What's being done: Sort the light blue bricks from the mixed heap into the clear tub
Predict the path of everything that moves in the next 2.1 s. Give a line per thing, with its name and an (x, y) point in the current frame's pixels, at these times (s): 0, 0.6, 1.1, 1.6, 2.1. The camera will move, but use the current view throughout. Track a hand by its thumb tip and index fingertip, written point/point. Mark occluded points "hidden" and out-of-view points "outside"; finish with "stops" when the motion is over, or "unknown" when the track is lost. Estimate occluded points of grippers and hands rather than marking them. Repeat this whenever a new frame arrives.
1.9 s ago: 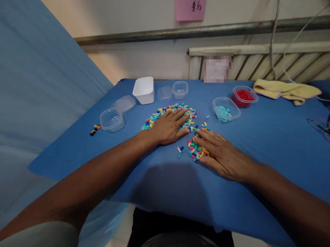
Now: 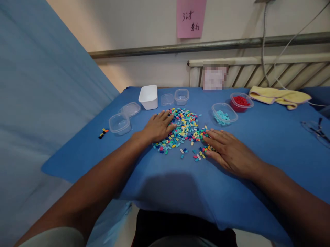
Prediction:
small heap of mixed, mostly yellow bricks: (209, 145) (209, 145) (212, 145) (215, 145) (218, 144)
left hand: (177, 125)/(174, 115) (192, 129)/(190, 118) (185, 132)/(182, 121) (192, 133)/(188, 121) (194, 137)/(191, 124)
right hand: (206, 154)/(200, 140) (202, 161)/(197, 144) (200, 165)/(196, 140) (206, 178)/(200, 147) (208, 172)/(203, 143)

